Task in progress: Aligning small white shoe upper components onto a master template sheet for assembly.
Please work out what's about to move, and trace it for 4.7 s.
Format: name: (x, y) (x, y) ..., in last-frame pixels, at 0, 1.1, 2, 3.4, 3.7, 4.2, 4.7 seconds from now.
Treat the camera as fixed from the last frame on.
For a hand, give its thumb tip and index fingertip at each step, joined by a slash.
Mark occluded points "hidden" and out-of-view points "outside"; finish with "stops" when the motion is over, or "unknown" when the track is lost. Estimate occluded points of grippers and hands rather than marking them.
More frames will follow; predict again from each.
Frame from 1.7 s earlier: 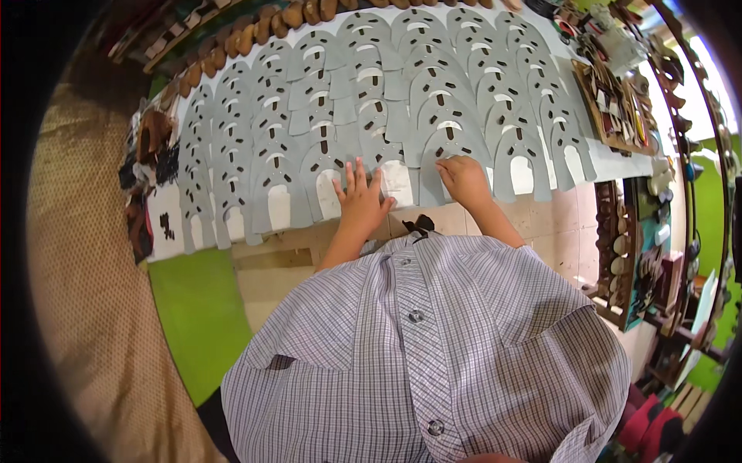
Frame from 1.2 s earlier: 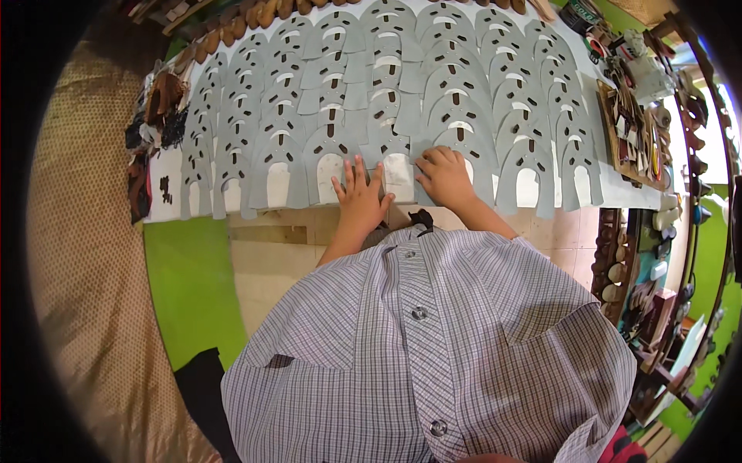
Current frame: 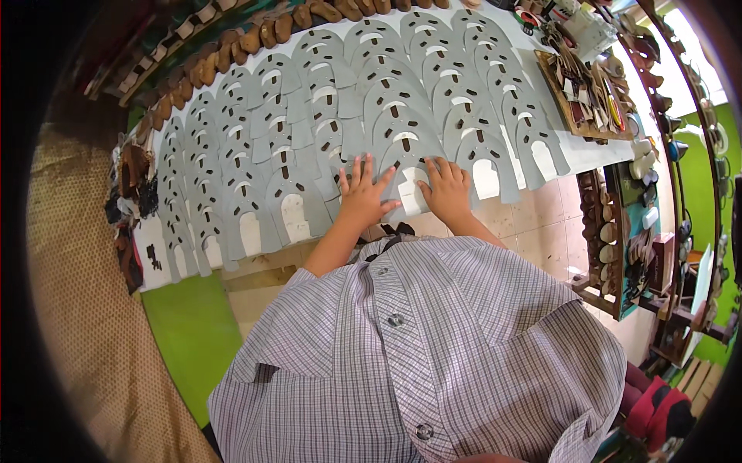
right hand: (422, 183)/(430, 159) (431, 148)/(451, 124) (439, 118)/(452, 101) unknown

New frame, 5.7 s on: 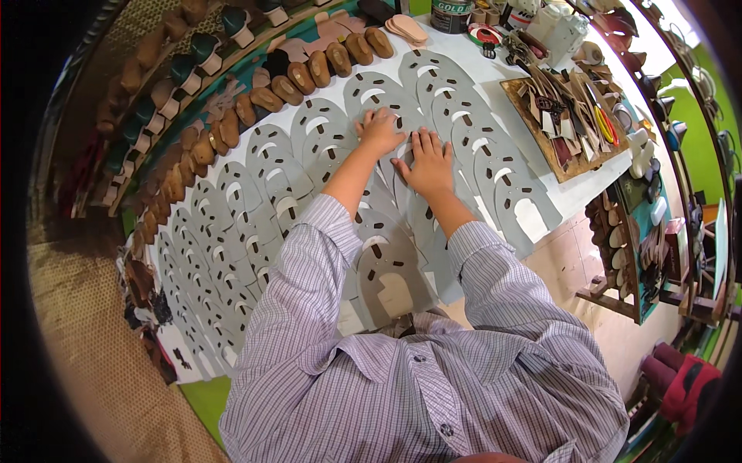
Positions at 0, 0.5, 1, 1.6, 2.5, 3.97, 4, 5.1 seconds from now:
left hand: (407, 137)/(395, 118) (389, 184)/(382, 158) (337, 302)/(323, 281) (360, 313)/(340, 289) (360, 317)/(347, 297) (271, 336)/(258, 319) (271, 336)/(258, 319) (273, 342)/(260, 324)

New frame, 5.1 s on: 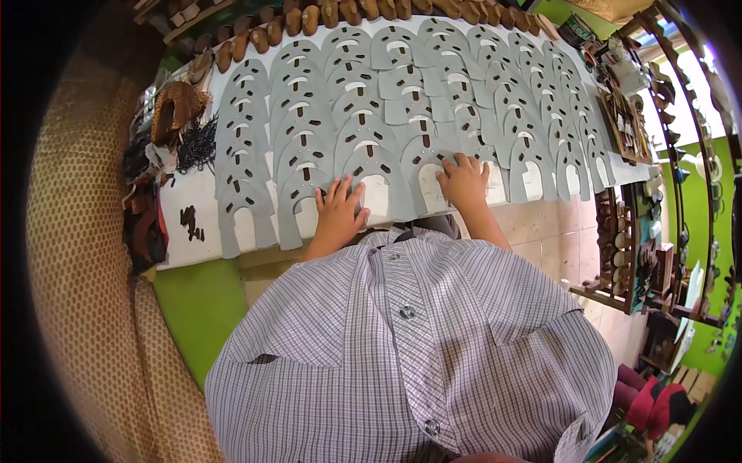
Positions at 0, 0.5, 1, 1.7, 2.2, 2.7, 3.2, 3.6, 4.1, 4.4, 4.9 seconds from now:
right hand: (440, 175)/(446, 163) (440, 166)/(446, 162) (427, 170)/(445, 168) (422, 179)/(437, 170) (424, 182)/(439, 170) (430, 187)/(442, 167) (448, 144)/(448, 138) (435, 52)/(437, 41) (429, 48)/(429, 38) stops

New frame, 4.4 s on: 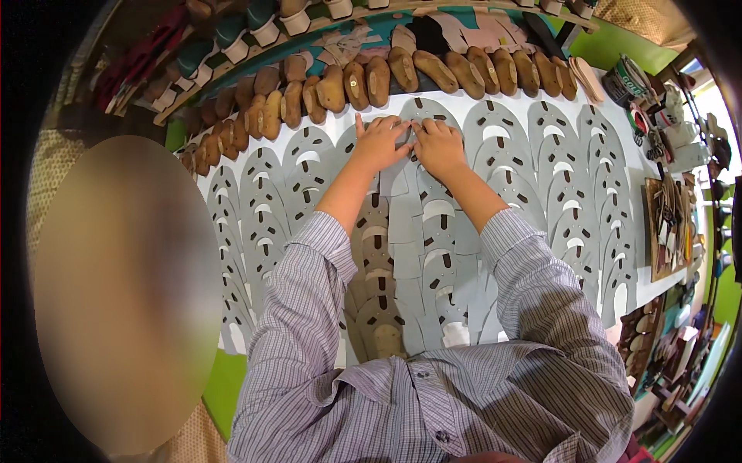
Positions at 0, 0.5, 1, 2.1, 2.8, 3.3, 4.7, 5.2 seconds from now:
left hand: (407, 147)/(406, 123) (404, 148)/(404, 124) (404, 147)/(403, 124) (400, 115)/(400, 114) (403, 119)/(407, 116) (408, 119)/(409, 118) (400, 107)/(401, 110) (393, 134)/(399, 120)

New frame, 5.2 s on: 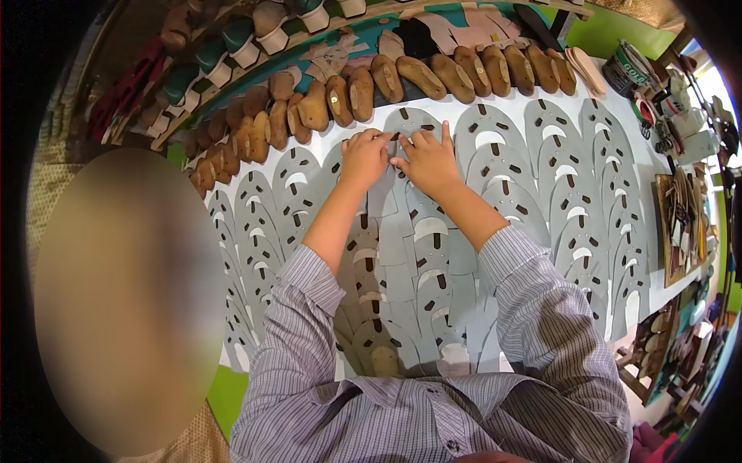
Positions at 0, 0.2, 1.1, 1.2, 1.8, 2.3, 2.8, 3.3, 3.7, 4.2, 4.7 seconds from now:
left hand: (384, 149)/(390, 133) (387, 153)/(393, 138) (390, 163)/(390, 139) (401, 176)/(397, 150) (444, 209)/(438, 183) (475, 145)/(457, 117) (484, 107)/(479, 103) (479, 113)/(479, 111) (483, 117)/(479, 115) (486, 114)/(479, 112) (466, 220)/(464, 196)
right hand: (395, 161)/(404, 135) (397, 164)/(405, 137) (425, 159)/(431, 135) (452, 158)/(459, 134) (489, 152)/(502, 125) (485, 154)/(497, 128) stops

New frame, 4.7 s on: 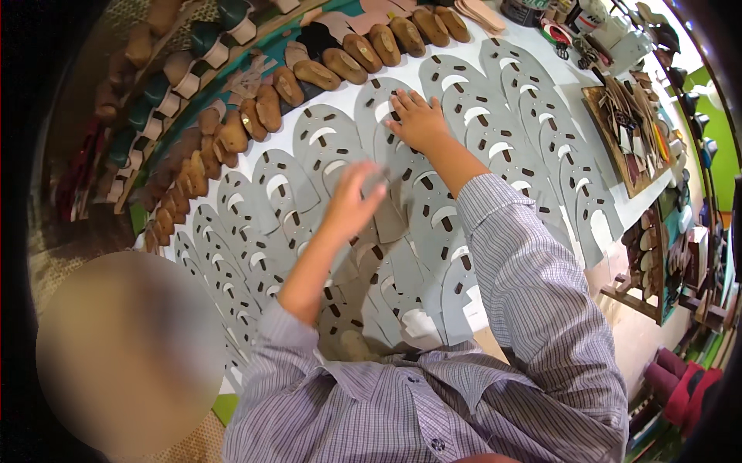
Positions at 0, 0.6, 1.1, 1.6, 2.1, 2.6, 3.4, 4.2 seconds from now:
left hand: (381, 189)/(376, 168) (337, 356)/(336, 341) (336, 394)/(332, 385) (348, 354)/(340, 340) (361, 338)/(346, 318) (371, 338)/(357, 319) (432, 212)/(420, 186) (450, 223)/(429, 196)
right hand: (388, 122)/(395, 97) (377, 117)/(377, 93) (388, 131)/(390, 108) (426, 291)/(424, 263) (422, 297)/(424, 269) (421, 298)/(423, 269) (434, 186)/(429, 158) (517, 158)/(516, 131)

